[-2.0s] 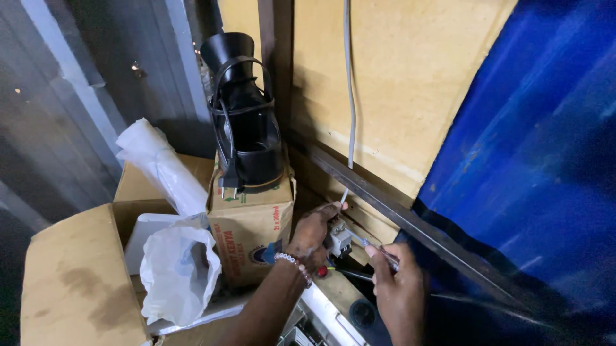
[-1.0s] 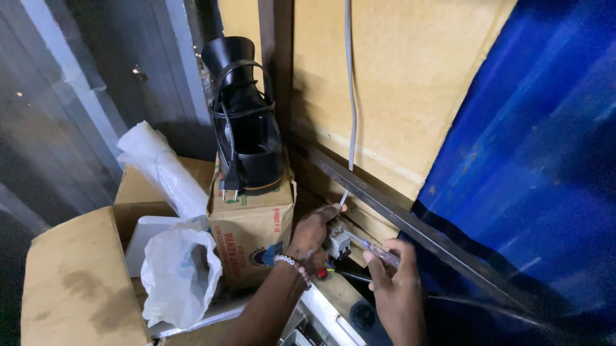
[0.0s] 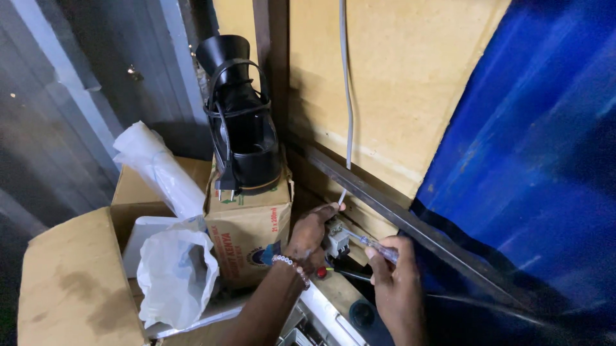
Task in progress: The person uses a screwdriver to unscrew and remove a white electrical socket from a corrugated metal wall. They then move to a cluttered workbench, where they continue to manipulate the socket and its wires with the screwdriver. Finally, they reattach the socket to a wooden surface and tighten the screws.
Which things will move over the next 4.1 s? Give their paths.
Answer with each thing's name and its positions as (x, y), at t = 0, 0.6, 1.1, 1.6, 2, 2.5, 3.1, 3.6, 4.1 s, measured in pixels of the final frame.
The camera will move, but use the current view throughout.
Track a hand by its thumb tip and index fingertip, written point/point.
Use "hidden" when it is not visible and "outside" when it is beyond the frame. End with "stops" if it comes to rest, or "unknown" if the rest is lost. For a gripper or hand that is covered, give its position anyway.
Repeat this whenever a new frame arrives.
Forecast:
clear-handled tester screwdriver: (373, 245) (373, 247) (372, 250) (366, 254) stops
right hand: (371, 249)/(378, 249) (370, 250)/(376, 252) (374, 249)/(371, 264) (366, 261)/(371, 254) (364, 261)/(370, 253) (365, 263)/(370, 253) (364, 261)/(369, 251) (363, 252)/(367, 264) (364, 258)/(372, 254)

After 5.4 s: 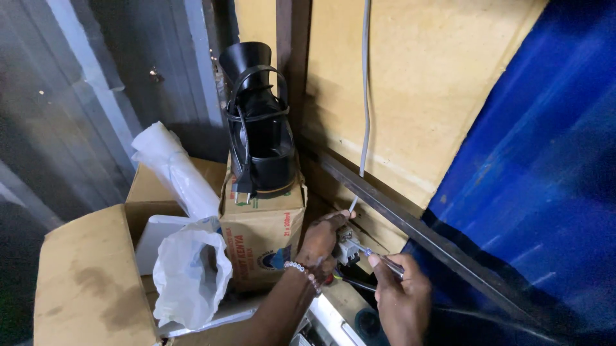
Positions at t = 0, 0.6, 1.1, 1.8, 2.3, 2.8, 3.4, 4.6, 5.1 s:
clear-handled tester screwdriver: (376, 257) (373, 254) (375, 255) (380, 257) (371, 254) (372, 252) (372, 253) (377, 295) (364, 286)
white electrical socket (breaker block): (347, 247) (340, 236) stops
left hand: (347, 212)/(354, 212) (355, 257)/(343, 237) (354, 259)/(347, 234) (350, 253)/(343, 230) (351, 254)/(345, 233) (346, 259)/(344, 232) (347, 258)/(344, 229) (357, 252)/(351, 231) (353, 250)/(347, 238)
right hand: (375, 256)/(377, 267) (369, 258)/(370, 247) (372, 256)/(370, 251) (377, 260)/(376, 252) (370, 258)/(369, 247) (371, 254)/(366, 250) (371, 257)/(371, 249) (377, 301)/(377, 290) (366, 293)/(363, 281)

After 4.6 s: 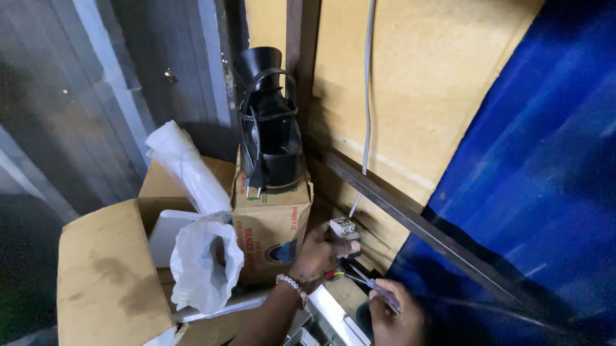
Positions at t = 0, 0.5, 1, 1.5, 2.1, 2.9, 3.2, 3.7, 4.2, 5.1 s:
clear-handled tester screwdriver: (376, 287) (364, 278) (363, 276) (362, 273) (372, 278) (364, 276) (361, 272) (368, 274) (375, 267) (351, 222)
left hand: (358, 246)/(351, 227) (354, 243)/(348, 233) (353, 244)/(350, 231) (354, 243)/(347, 233) (350, 242)/(346, 230) (345, 237)/(342, 231) (346, 240)/(342, 232) (347, 242)/(344, 234) (352, 262)/(330, 211) (334, 250)/(325, 220)
right hand: (376, 293)/(377, 282) (366, 284)/(363, 273) (362, 278)/(356, 283) (361, 276)/(359, 273) (369, 283)/(368, 275) (365, 284)/(360, 270) (358, 276)/(358, 271) (363, 272)/(364, 274) (382, 279)/(371, 265) (345, 257)/(344, 234)

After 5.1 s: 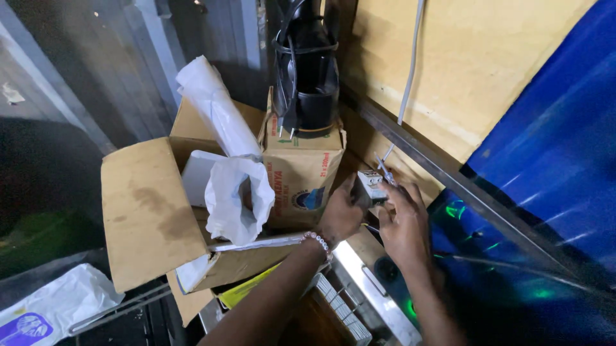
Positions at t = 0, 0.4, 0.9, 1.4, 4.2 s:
clear-handled tester screwdriver: (387, 174) (391, 240) (340, 273) outside outside
left hand: (366, 202)/(358, 172) (346, 290)/(347, 256) outside outside outside
right hand: (377, 209)/(378, 186) (389, 250)/(392, 233) (347, 251)/(336, 262) outside unknown

